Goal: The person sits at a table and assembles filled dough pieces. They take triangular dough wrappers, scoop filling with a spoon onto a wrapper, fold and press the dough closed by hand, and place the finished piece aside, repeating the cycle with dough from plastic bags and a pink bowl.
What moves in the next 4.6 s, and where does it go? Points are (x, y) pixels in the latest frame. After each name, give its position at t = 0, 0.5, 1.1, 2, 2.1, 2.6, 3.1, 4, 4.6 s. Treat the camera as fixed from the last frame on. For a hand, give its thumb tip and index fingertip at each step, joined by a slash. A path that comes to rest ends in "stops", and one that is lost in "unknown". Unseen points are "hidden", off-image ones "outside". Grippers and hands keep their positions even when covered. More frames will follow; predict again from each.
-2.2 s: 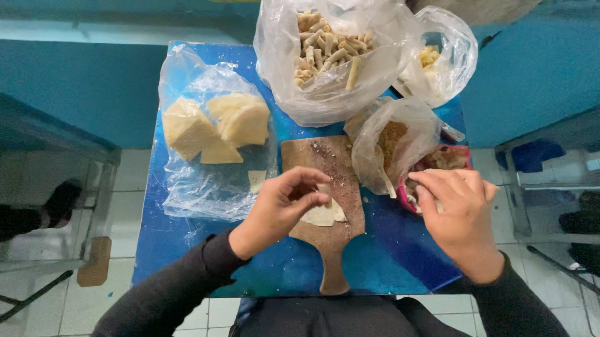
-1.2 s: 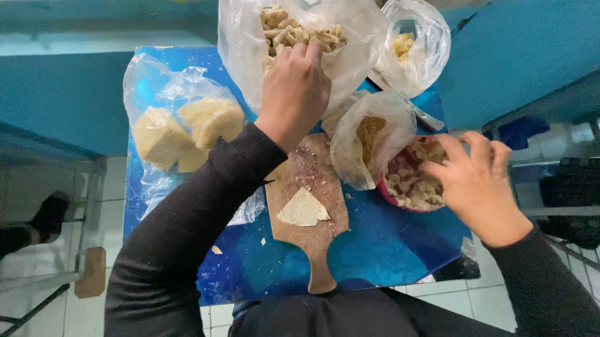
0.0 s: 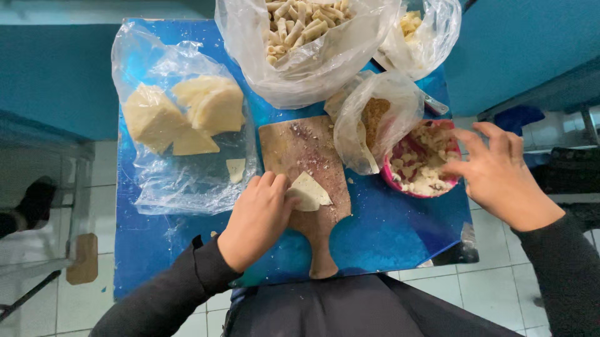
left hand: (294, 200)/(287, 187) (293, 200)/(290, 191) (294, 194)/(288, 190) (295, 200)/(289, 196) (295, 201)/(289, 197) (295, 201)/(287, 197) (294, 203)/(288, 198) (300, 204)/(299, 190) (300, 203)/(297, 187)
right hand: (470, 177)/(447, 173) (482, 184)/(451, 179) (384, 198)/(350, 180) (346, 192)/(311, 169) (346, 194)/(310, 173) (356, 217)/(315, 206) (355, 208)/(320, 188) (383, 180)/(374, 169) (383, 156)/(388, 142)

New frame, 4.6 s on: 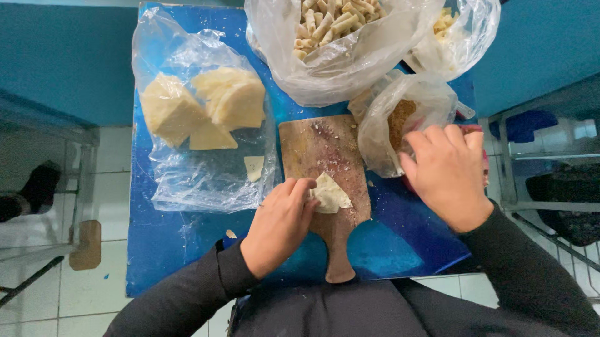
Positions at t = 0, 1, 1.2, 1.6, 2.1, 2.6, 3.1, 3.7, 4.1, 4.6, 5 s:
small white spoon: hidden (409, 123) (409, 124) (409, 127) (421, 120) (419, 138) (347, 193) (422, 119) (388, 149) stops
left hand: (315, 203)/(312, 186) (320, 203)/(315, 199) (320, 202)/(317, 194) (318, 203)/(317, 192) (316, 201)/(316, 191) (317, 193)/(312, 169) (312, 198)/(314, 171) (319, 205)/(320, 175) (320, 207)/(327, 179) (319, 206)/(329, 179) (318, 209)/(327, 194)
right hand: (402, 158)/(409, 145) (438, 127)/(431, 121) (442, 131)/(426, 121) (408, 133)/(402, 122) (423, 112)/(417, 117) (453, 116)/(441, 121) (366, 200)/(361, 190) (432, 137)/(433, 130) (353, 201)/(357, 190) (343, 207)/(347, 201) (341, 202)/(340, 190)

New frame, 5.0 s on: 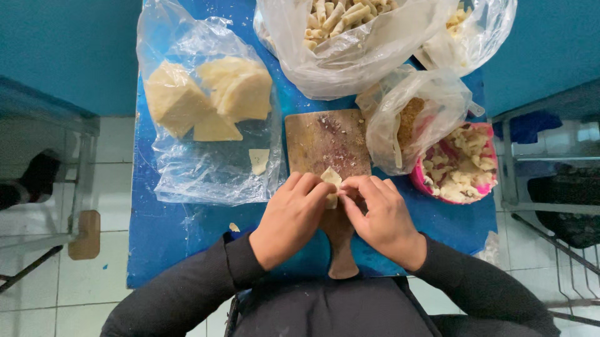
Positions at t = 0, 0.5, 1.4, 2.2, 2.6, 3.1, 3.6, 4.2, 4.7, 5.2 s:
triangular dough wrapper (filled and rolled): (332, 186) (329, 181) (328, 179) (329, 176) (327, 176) (328, 174) (325, 167) (330, 171) (327, 174) hidden
left hand: (321, 205)/(332, 189) (327, 208)/(323, 198) (318, 199)/(323, 192) (315, 194)/(325, 183) (320, 192)/(323, 184) (318, 186)/(324, 178) (316, 174)/(323, 156) (321, 172)/(325, 165) (326, 173)/(326, 165) (329, 43)/(353, 2)
right hand: (345, 198)/(344, 186) (337, 195)/(335, 190) (338, 198)/(333, 187) (338, 189)/(335, 182) (336, 191)/(332, 182) (338, 188)/(332, 176) (342, 182)/(332, 162) (338, 178)/(336, 166) (339, 184)/(333, 165) (335, 189)/(334, 157)

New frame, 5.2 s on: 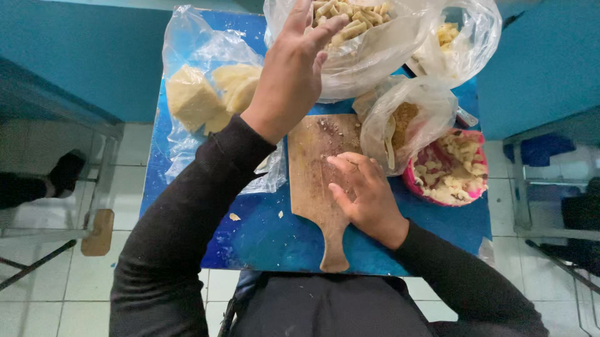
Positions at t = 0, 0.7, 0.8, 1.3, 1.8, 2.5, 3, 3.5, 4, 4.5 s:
small dough scrap: (262, 166) (262, 166) (262, 166) (288, 178) (314, 218) stops
thin stack of triangular wrappers: (217, 123) (217, 123) (217, 123) (217, 123) (217, 123) (217, 123) (231, 126) (226, 122) (264, 173) (325, 194)
left hand: (328, 52)/(347, 16) (243, 174)/(249, 154) (244, 184)/(241, 160) (276, 194)/(281, 184) (239, 204)/(263, 178) (221, 149)/(217, 144) (226, 135)/(235, 113) (217, 136)/(221, 107) (259, 164)/(277, 153) (327, 186)/(337, 164)
right hand: (333, 189)/(332, 158) (336, 188)/(333, 164) (335, 190)/(332, 164) (329, 196)/(323, 174) (331, 197)/(325, 175) (331, 197)/(325, 175) (330, 198)/(323, 176) (330, 198)/(322, 178) (330, 197)/(324, 178) (337, 195)/(346, 160)

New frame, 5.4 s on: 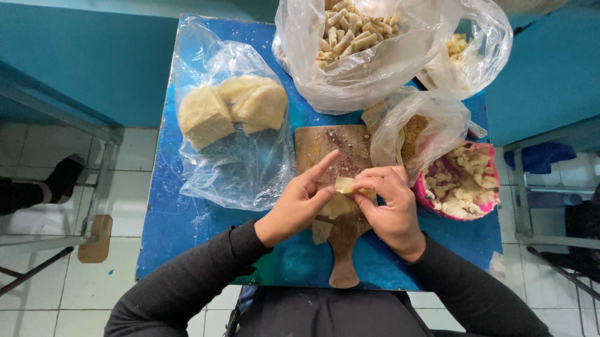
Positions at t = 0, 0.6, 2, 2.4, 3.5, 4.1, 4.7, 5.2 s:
thin stack of triangular wrappers: (351, 187) (333, 239) (345, 213) stops
single triangular dough wrapper: (335, 205) (321, 172) (334, 180) (332, 181) (335, 183) (328, 181) stops
left hand: (333, 192)/(337, 152) (306, 158)/(300, 127) (325, 187)/(331, 160) (315, 182)/(326, 159) (320, 187)/(333, 164) (308, 179)/(317, 151) (311, 178)/(307, 157) (305, 174)/(304, 157)
right hand: (352, 194)/(354, 185) (350, 229)/(348, 220) (482, 188)/(481, 187) (496, 199)/(492, 199) (490, 198)/(457, 188) (357, 179)/(326, 161) (351, 169)/(331, 153) (359, 193)/(324, 171)

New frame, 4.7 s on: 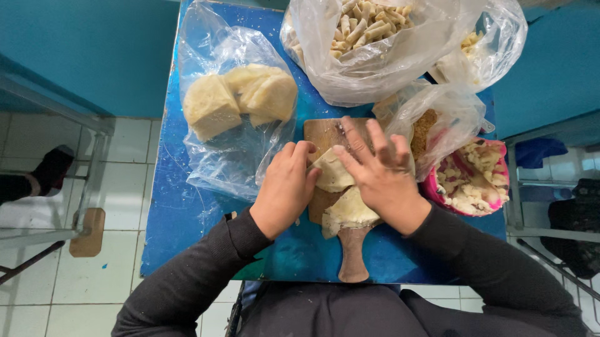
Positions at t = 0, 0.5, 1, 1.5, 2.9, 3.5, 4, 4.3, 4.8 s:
small white spoon: hidden hidden hidden hidden (437, 126) (443, 136) (429, 112) (446, 99) hidden
plastic bag of brown filling: (434, 124) (434, 124) (434, 124) (434, 124) (434, 124) (434, 124) (422, 131) (431, 125) (433, 141)
left hand: (317, 172)/(313, 150) (311, 167)/(310, 151) (310, 164)/(309, 150) (312, 172)/(305, 150) (312, 170)/(304, 157) (321, 170)/(313, 146) (363, 133)/(366, 112) (367, 131)/(369, 108) (417, 100)/(436, 78)
right hand: (357, 163)/(337, 147) (364, 187)/(329, 165) (407, 175)/(391, 165) (405, 166)/(418, 163) (468, 118)/(455, 116) (487, 131)/(474, 128) (457, 99)/(447, 101) (479, 87)/(466, 87) (463, 128)/(451, 123)

